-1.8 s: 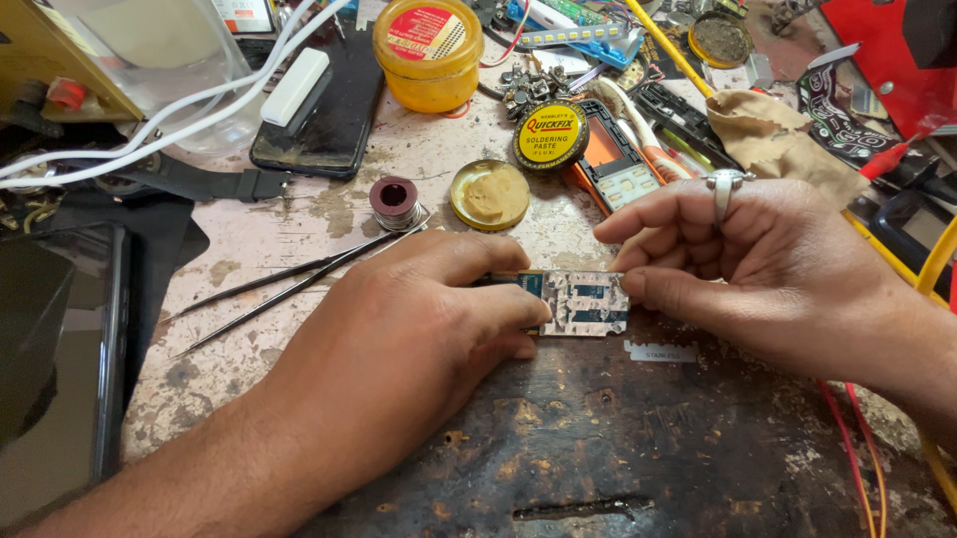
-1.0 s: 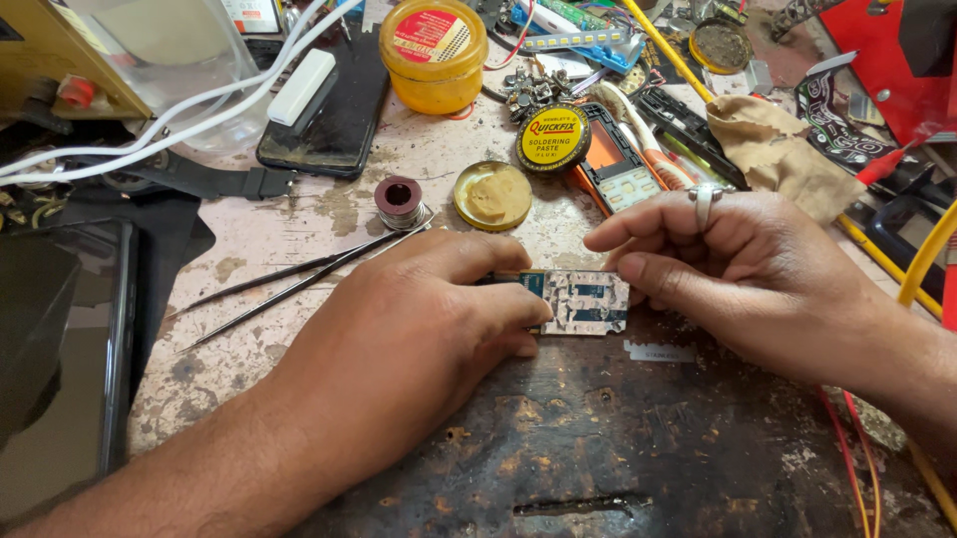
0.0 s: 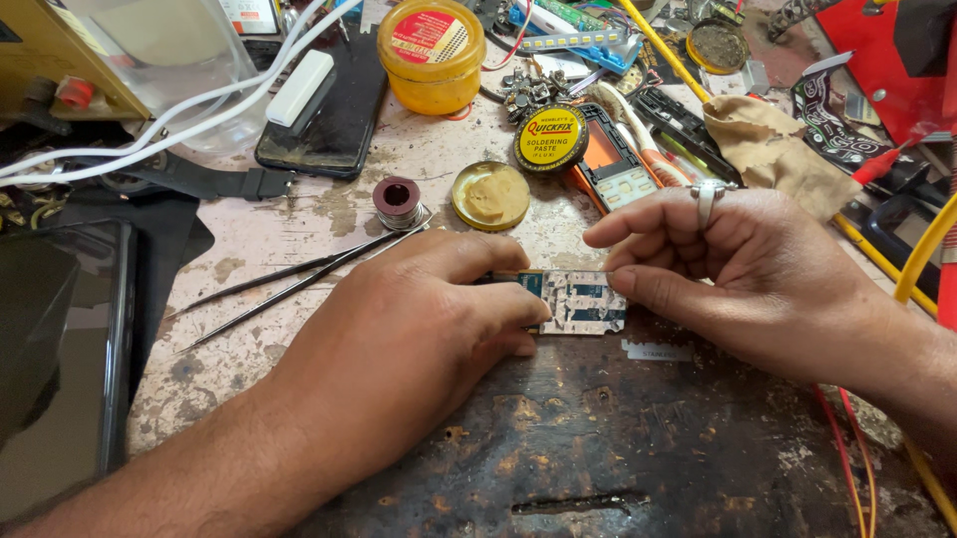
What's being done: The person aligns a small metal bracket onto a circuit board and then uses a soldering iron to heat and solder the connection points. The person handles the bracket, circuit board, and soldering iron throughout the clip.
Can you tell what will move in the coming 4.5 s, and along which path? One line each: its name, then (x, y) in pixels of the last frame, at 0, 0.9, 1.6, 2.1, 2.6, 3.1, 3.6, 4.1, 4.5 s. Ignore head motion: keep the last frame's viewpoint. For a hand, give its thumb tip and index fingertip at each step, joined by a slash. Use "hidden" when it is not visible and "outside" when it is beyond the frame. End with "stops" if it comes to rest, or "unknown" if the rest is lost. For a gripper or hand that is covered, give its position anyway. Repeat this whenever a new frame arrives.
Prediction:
phone circuit board: (550, 302) (548, 299) (548, 290) (583, 215) (554, 254) (579, 260) (558, 257) (565, 260) (539, 249)
left hand: (523, 350)/(535, 318) (522, 351)/(532, 314) (516, 348)/(535, 319) (618, 334)/(508, 212) (603, 308)/(601, 309) (597, 328)/(579, 342) (563, 307)/(573, 307) (581, 323)/(555, 343) (552, 294)/(553, 298)
right hand: (626, 282)/(597, 252) (606, 298)/(588, 274) (572, 279)/(572, 262) (638, 208)/(623, 213) (635, 259)/(623, 259) (629, 275)/(620, 277) (598, 336)/(588, 278) (578, 375)/(541, 311) (599, 403)/(543, 303)

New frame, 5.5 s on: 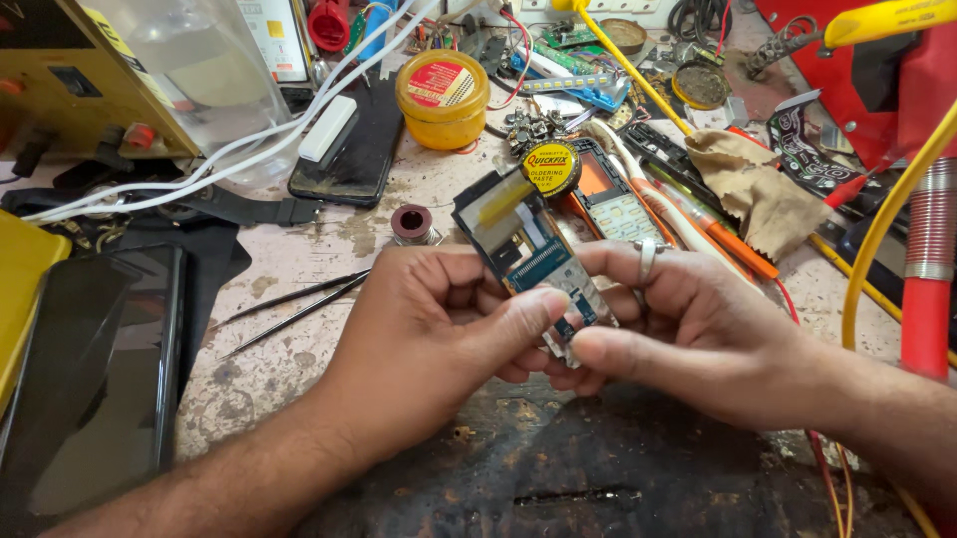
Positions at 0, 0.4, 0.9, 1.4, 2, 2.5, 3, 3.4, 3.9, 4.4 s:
phone circuit board: (535, 266) (535, 264) (511, 238) (484, 224) (496, 235) (553, 241) (548, 318) (546, 340) (552, 367) (557, 370)
left hand: (552, 306)/(553, 317) (555, 305)/(551, 316) (531, 272)/(533, 282) (499, 257)/(512, 258) (515, 265)/(520, 277) (567, 327)/(533, 346) (556, 347)/(558, 300) (541, 351)/(542, 342) (535, 374)/(535, 357) (545, 377)/(550, 355)
right hand: (596, 343)/(550, 287) (600, 355)/(559, 272) (568, 373)/(570, 226) (551, 393)/(540, 252) (555, 376)/(565, 251) (647, 252)/(650, 212) (624, 313)/(601, 288) (619, 337)/(582, 302) (609, 355)/(590, 341) (613, 356)/(597, 350)

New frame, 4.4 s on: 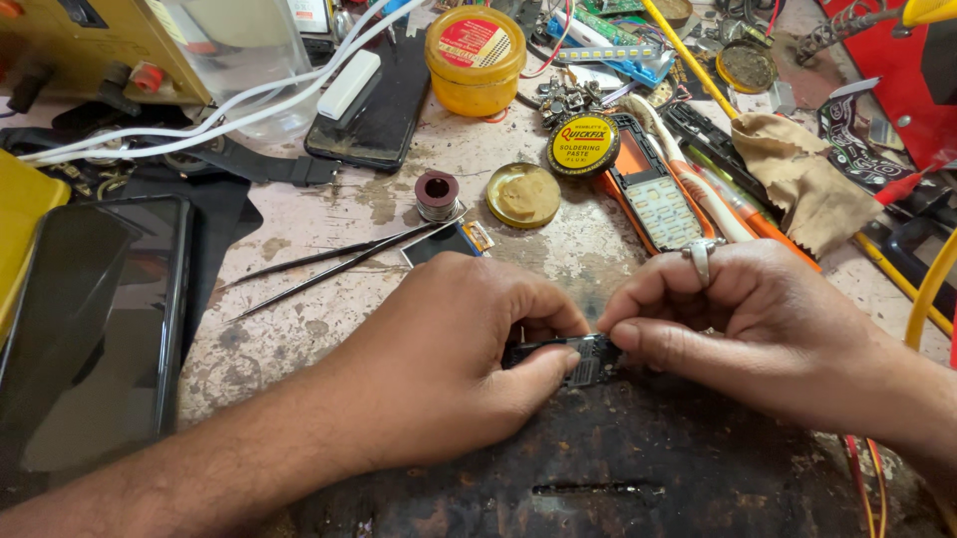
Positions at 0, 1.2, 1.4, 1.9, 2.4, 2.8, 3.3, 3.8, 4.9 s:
phone circuit board: (576, 356) (572, 354) (572, 353) (572, 354) (585, 330) (569, 305) (583, 233) (613, 283) (542, 375)
left hand: (568, 362)/(571, 340) (567, 357)/(567, 334) (569, 357)/(569, 334) (564, 354)/(563, 336) (593, 329)/(598, 312) (571, 256)/(576, 212) (547, 272)/(570, 151) (556, 269)/(657, 194) (544, 312)/(555, 300)
right hand: (633, 345)/(616, 338) (629, 334)/(618, 331) (623, 334)/(608, 331) (623, 340)/(603, 332) (636, 337)/(607, 237) (657, 301)/(622, 213) (679, 252)/(687, 177) (649, 339)/(674, 280) (661, 288)/(669, 277)

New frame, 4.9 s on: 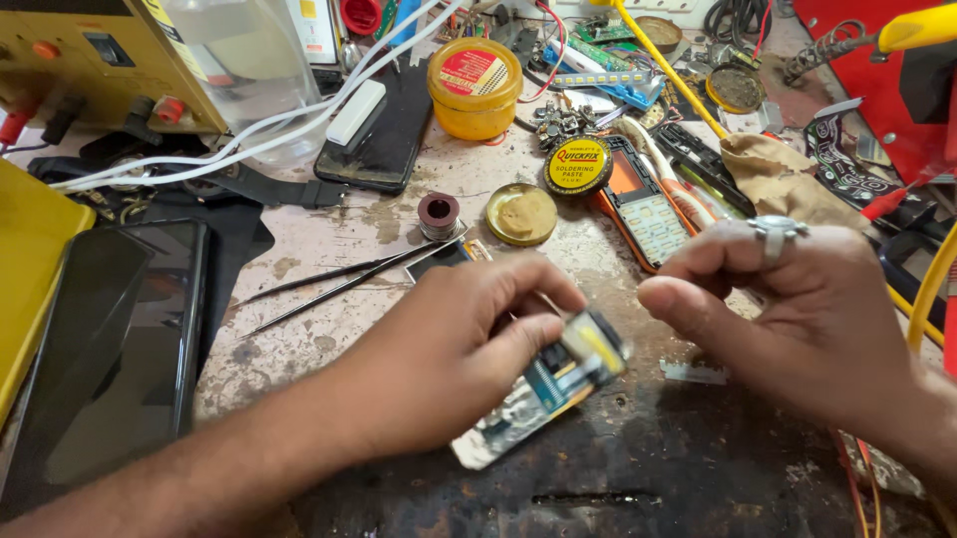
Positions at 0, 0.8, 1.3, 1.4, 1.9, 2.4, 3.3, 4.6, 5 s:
small phone LCD screen: (446, 259) (446, 259) (451, 265) (447, 268) (439, 272) (443, 282) (510, 177) stops
left hand: (543, 327)/(554, 315) (452, 257)/(425, 247) (450, 302)/(403, 272) (447, 307)/(390, 276) (445, 321)/(397, 300) (444, 296)/(440, 241) (526, 189)/(526, 143) (528, 191)/(539, 153) (524, 191)/(535, 152)
right hand: (655, 303)/(664, 293) (694, 226)/(674, 214) (688, 226)/(687, 206) (692, 221)/(691, 201) (692, 222)/(690, 209) (755, 168)/(756, 154) (722, 167)/(734, 134) (713, 176)/(722, 139) (713, 175)/(722, 138)

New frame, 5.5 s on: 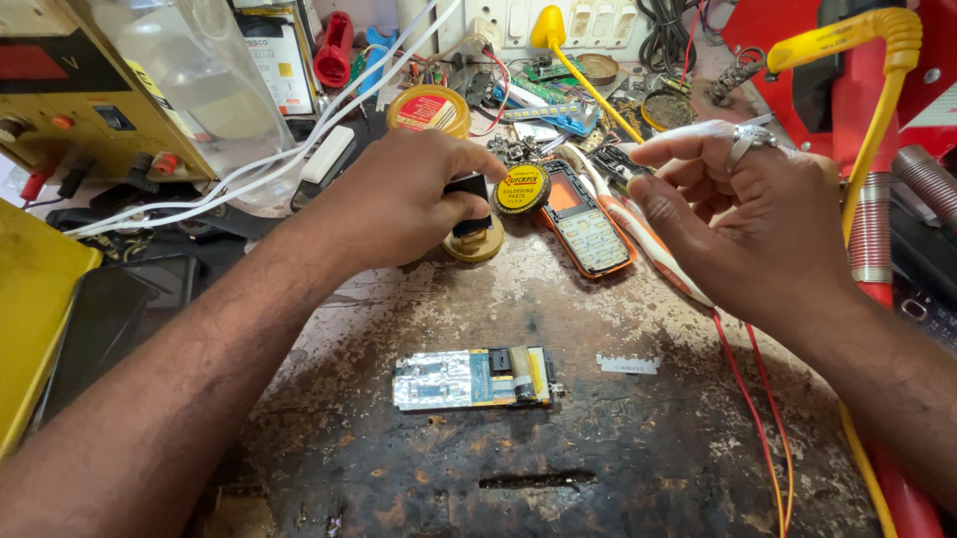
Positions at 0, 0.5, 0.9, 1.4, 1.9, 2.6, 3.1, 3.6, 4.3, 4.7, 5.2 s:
small phone LCD screen: (468, 202) (470, 198) (453, 195) (488, 224) (447, 369) (462, 390) stops
yellow soldering iron: (781, 55) (781, 55) (781, 55) (781, 55) (807, 32) (767, 114) (768, 239) (774, 276) (743, 314) (723, 323) (743, 338)
left hand: (487, 215)/(497, 174) (489, 210)/(498, 171) (465, 218)/(448, 199) (484, 187)/(503, 231) (455, 411)/(458, 357) (464, 421)/(464, 376) (464, 427)/(455, 387) (460, 422)/(442, 397) (460, 429)/(440, 400) (455, 427)/(443, 397) (456, 422)/(448, 393)
right hand: (641, 192)/(646, 156) (644, 184)/(655, 152) (709, 121)/(797, 64) (803, 84)/(809, 114) (828, 41)/(823, 58) (811, 100)/(794, 113) (806, 172)/(787, 178) (799, 233)/(783, 237) (811, 271)/(798, 272) (829, 268)/(809, 257) (791, 294)/(752, 293)

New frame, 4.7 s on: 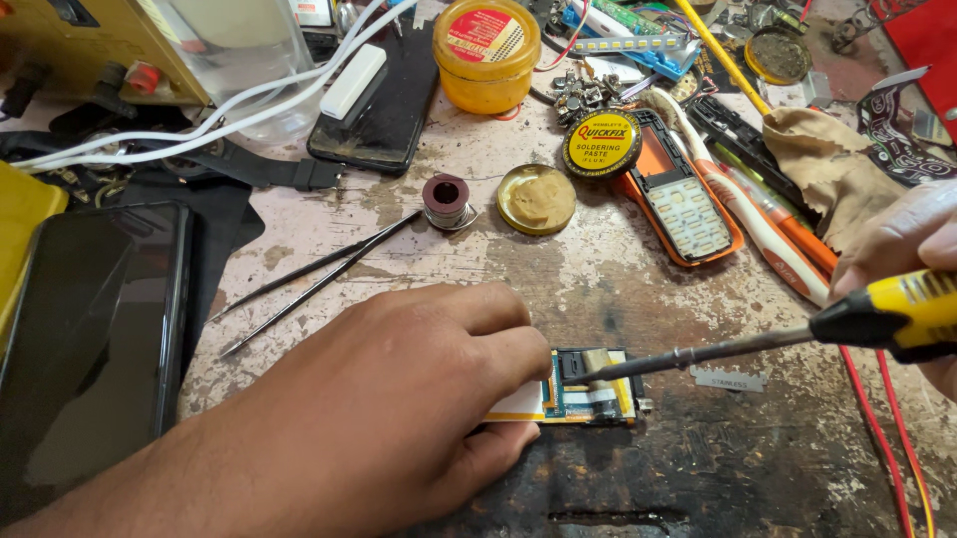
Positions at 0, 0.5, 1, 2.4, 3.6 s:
yellow soldering iron: (830, 326) (831, 339) (850, 286) (812, 311) (811, 302)
left hand: (512, 438)/(497, 399) (513, 432)/(502, 395) (514, 433)/(497, 412) (522, 450)/(513, 414) (520, 454)/(512, 414)
right hand: (956, 266)/(928, 250) (881, 288)/(829, 282) (882, 237)/(868, 202) (924, 270)/(906, 231) (919, 243)/(890, 214)

